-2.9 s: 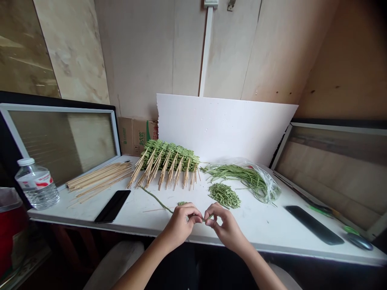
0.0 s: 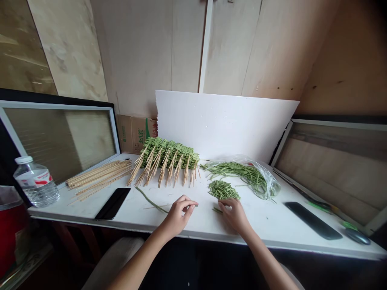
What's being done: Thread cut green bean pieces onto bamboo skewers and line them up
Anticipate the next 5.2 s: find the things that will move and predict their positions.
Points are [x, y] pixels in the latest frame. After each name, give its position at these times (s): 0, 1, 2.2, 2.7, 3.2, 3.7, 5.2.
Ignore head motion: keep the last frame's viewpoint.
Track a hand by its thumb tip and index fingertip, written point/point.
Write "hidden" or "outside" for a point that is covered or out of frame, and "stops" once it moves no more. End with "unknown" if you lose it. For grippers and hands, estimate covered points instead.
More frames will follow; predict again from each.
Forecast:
long green bean: [156, 206] [164, 208] [161, 208] [165, 211] [166, 210] [169, 210] [164, 208]
left hand: [196, 205]/[200, 205] [198, 210]/[200, 209] [194, 206]/[202, 206] [199, 212]/[201, 204] [198, 211]/[199, 210] [198, 216]/[202, 224] [196, 206]/[201, 208]
right hand: [218, 201]/[216, 202] [205, 209]/[204, 207] [219, 201]/[218, 206] [207, 209]/[203, 206] [203, 212]/[203, 211] [202, 216]/[202, 221] [218, 201]/[218, 206]

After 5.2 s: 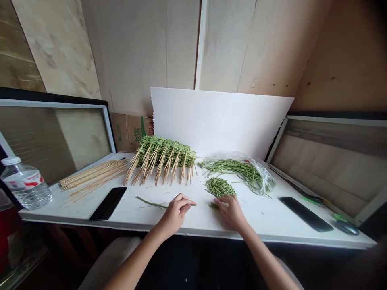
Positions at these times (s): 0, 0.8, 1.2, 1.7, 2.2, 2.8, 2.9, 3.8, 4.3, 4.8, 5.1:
long green bean: [161, 206] [166, 206] [167, 206] [159, 202] [160, 203] [162, 205] [161, 205] [165, 207] [165, 206] [170, 205] [164, 202]
left hand: [192, 203]/[197, 205] [193, 207]/[196, 208] [192, 210]/[198, 216] [188, 202]/[192, 205] [189, 202]/[195, 202] [190, 204]/[196, 206] [191, 204]/[197, 206] [192, 207]/[196, 202] [192, 207]/[195, 206] [190, 212]/[198, 219] [189, 207]/[195, 211]
right hand: [215, 197]/[215, 203] [200, 209]/[200, 207] [199, 209]/[199, 212] [208, 200]/[208, 202] [210, 202]/[212, 201] [223, 194]/[221, 203] [222, 198]/[222, 205] [205, 206]/[202, 204] [201, 206]/[199, 205] [199, 210]/[199, 216] [211, 199]/[210, 202]

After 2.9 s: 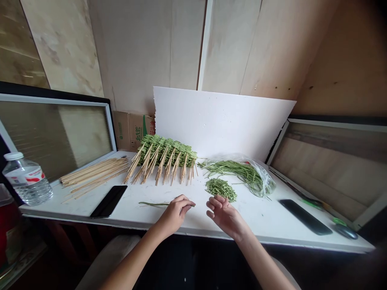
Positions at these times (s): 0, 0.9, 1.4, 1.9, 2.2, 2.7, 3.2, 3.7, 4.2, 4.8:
long green bean: [162, 205] [166, 206] [166, 206] [171, 205] [165, 201] [167, 202] [184, 213] [169, 208] [164, 205] [165, 208]
left hand: [191, 204]/[197, 206] [193, 207]/[197, 202] [193, 207]/[196, 207] [190, 212]/[199, 219] [189, 207]/[196, 211] [190, 203]/[197, 203] [196, 212]/[200, 204] [195, 208]/[201, 210] [193, 206]/[196, 209] [191, 204]/[198, 204]
right hand: [223, 199]/[223, 205] [206, 206]/[203, 204] [202, 207]/[200, 205] [200, 211]/[200, 217] [212, 200]/[211, 203] [214, 201]/[215, 203] [200, 207]/[197, 209] [201, 209]/[201, 210] [206, 205]/[204, 206] [215, 199]/[216, 203]

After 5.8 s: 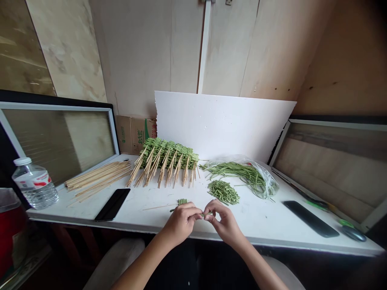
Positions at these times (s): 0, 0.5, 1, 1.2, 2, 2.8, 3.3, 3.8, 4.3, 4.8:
long green bean: [193, 215] [166, 211] [192, 205] [194, 206] [202, 207] [203, 214] [194, 207] [197, 207] [200, 213] [204, 210]
left hand: [199, 214]/[204, 219] [193, 204]/[196, 210] [193, 208]/[200, 204] [193, 210]/[201, 205] [199, 210]/[202, 209] [205, 215]/[201, 225] [195, 205]/[195, 215] [196, 207]/[202, 210] [202, 214]/[206, 204] [198, 210]/[203, 213]
right hand: [204, 214]/[204, 216] [220, 199]/[219, 202] [222, 199]/[220, 205] [223, 198]/[221, 206] [209, 207]/[206, 208] [206, 212]/[206, 216] [221, 198]/[222, 201] [223, 196]/[221, 203] [205, 213]/[203, 211] [206, 212]/[206, 211]

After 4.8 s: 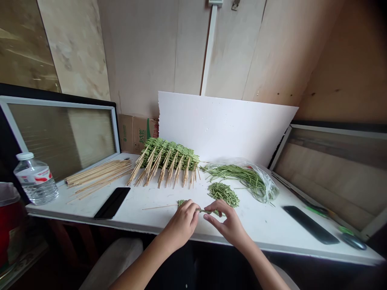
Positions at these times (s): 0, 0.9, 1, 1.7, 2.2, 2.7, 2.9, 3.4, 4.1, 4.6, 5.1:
long green bean: [204, 211] [200, 211] [198, 210] [199, 210] [203, 211] [204, 213] [203, 212] [206, 220] hidden hidden hidden
short green bean piece: hidden hidden hidden hidden hidden hidden hidden hidden hidden [203, 207] [215, 199]
left hand: [199, 211]/[203, 214] [199, 210]/[202, 220] [197, 208]/[201, 216] [199, 213]/[206, 207] [201, 212]/[205, 212] [203, 214]/[207, 215] [203, 214]/[207, 215] [207, 223]/[205, 234] [197, 207]/[196, 209] [194, 210]/[194, 208] [165, 205]/[167, 208]
right hand: [206, 214]/[206, 212] [213, 206]/[212, 208] [218, 202]/[217, 204] [214, 205]/[210, 205] [207, 212]/[207, 212] [207, 211]/[207, 214] [207, 212]/[207, 214] [207, 218]/[210, 222] [209, 212]/[206, 212] [205, 209]/[203, 209] [216, 200]/[214, 200]

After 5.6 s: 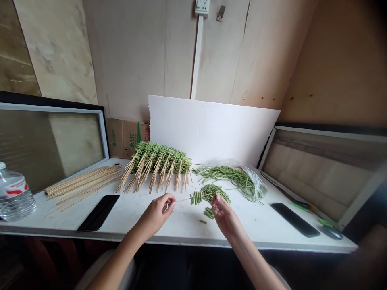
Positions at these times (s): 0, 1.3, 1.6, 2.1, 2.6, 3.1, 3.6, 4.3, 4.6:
bamboo skewer with bean pieces: [194, 198] [198, 200] stops
short green bean piece: [215, 196] [212, 197] [212, 199] [212, 200] [210, 201] [210, 198] stops
left hand: [174, 202]/[175, 205] [177, 207]/[178, 209] [177, 208]/[177, 210] [178, 209]/[178, 212] [180, 208]/[180, 212] stops
right hand: [218, 197]/[215, 194] [219, 196]/[216, 194] [219, 197]/[217, 197] [218, 198]/[215, 198] [211, 203]/[209, 201] [218, 197]/[215, 196] [220, 195]/[217, 194] stops

